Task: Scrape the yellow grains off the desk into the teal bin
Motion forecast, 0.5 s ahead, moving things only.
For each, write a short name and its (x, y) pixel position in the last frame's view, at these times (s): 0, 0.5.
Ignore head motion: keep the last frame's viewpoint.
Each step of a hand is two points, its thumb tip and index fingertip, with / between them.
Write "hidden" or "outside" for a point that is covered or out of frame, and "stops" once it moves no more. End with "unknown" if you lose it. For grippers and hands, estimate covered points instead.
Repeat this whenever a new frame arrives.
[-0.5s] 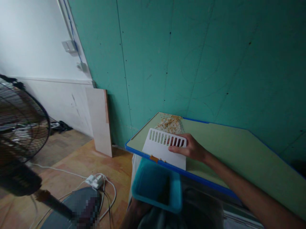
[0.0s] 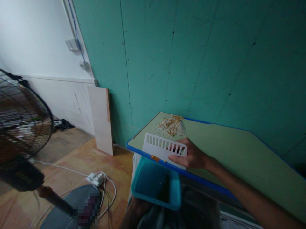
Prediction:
white slotted plastic scraper: (164, 150) (165, 142)
right hand: (170, 158)/(178, 159) (170, 149)/(172, 149)

